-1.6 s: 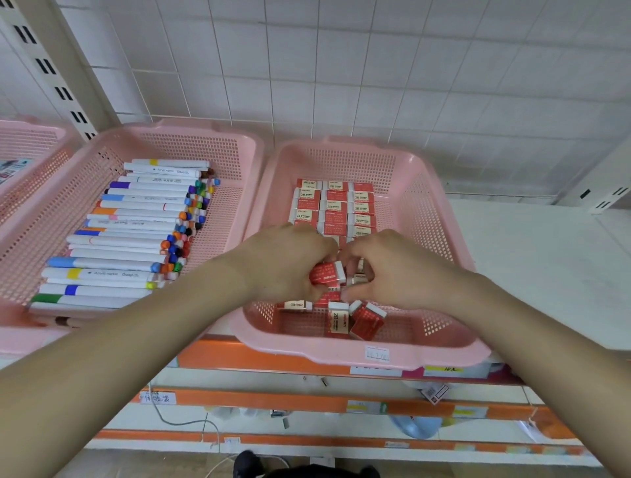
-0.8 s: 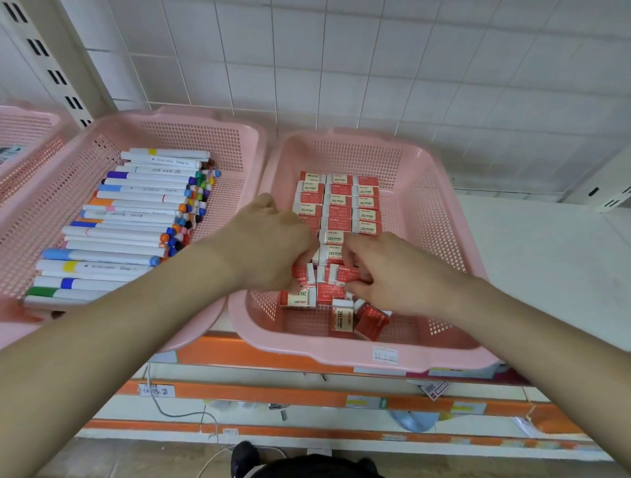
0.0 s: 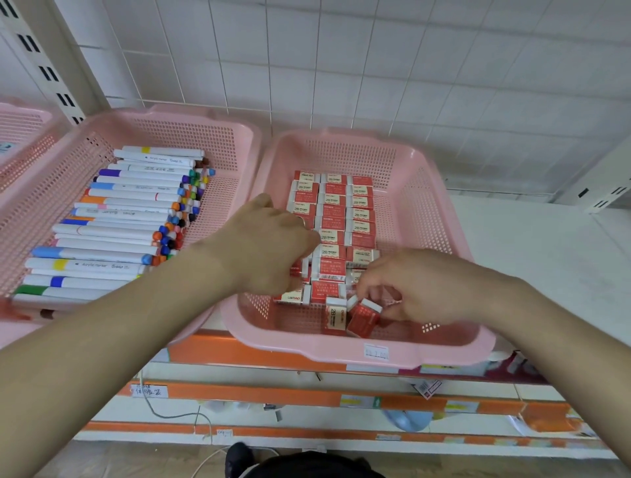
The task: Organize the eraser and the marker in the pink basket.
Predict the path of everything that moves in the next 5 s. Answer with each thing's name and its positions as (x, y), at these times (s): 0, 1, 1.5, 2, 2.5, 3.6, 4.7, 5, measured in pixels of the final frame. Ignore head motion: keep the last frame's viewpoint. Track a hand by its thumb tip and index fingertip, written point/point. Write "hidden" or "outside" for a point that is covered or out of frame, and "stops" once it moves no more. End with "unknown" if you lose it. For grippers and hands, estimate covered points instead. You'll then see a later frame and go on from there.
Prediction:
red eraser with white end: (364, 318) (360, 308) (370, 296) (364, 294) stops
red eraser with cream label: (335, 314) (299, 283) (302, 286) (303, 287) (296, 285) stops
left hand: (305, 279)/(299, 258) (301, 295)/(289, 275) (298, 292)/(283, 274) (301, 288)/(289, 277) (307, 271)/(286, 268) (311, 234)/(315, 208) (317, 253)/(320, 207) (321, 267)/(323, 205)
right hand: (378, 317)/(353, 300) (360, 317)/(373, 316) (380, 292)/(370, 278) (370, 300)/(373, 302) (361, 269)/(370, 249) (367, 217)/(357, 221) (369, 251)/(351, 257) (371, 269)/(355, 271)

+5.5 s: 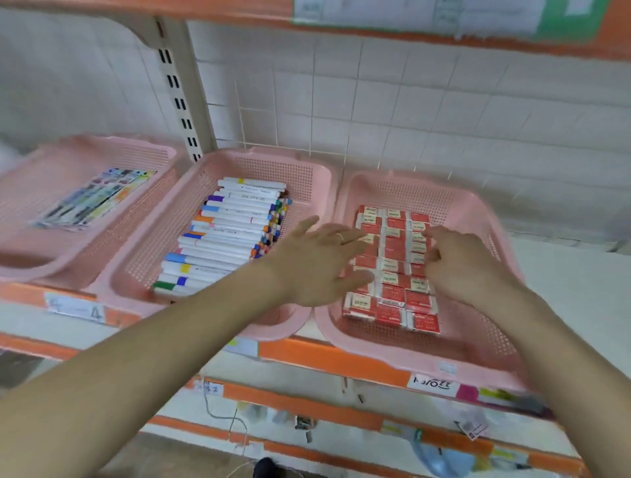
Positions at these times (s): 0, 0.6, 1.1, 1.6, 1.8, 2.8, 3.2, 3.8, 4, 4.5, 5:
left hand: (373, 272)/(371, 236) (197, 277)/(212, 235) (199, 261)/(208, 221) (233, 215)/(230, 183) (243, 209)/(245, 180) (221, 296)/(235, 246) (210, 290)/(230, 238) (228, 259)/(232, 221) (257, 239)/(258, 213) (391, 318)/(380, 294) (374, 306)/(361, 300)
right hand: (425, 262)/(413, 242) (244, 278)/(248, 282) (236, 274)/(227, 262) (268, 220)/(261, 212) (263, 210)/(258, 193) (221, 240)/(211, 250) (214, 256)/(207, 264) (233, 217)/(234, 227) (279, 209)/(281, 203) (433, 318)/(446, 312) (422, 304)/(426, 308)

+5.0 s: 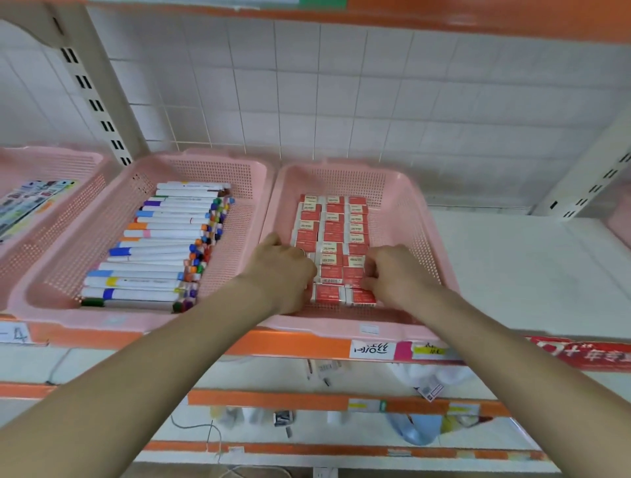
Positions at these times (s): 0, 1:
left hand: (312, 287)/(299, 283) (310, 287)/(310, 271)
right hand: (358, 279)/(359, 282) (356, 302)/(368, 290)

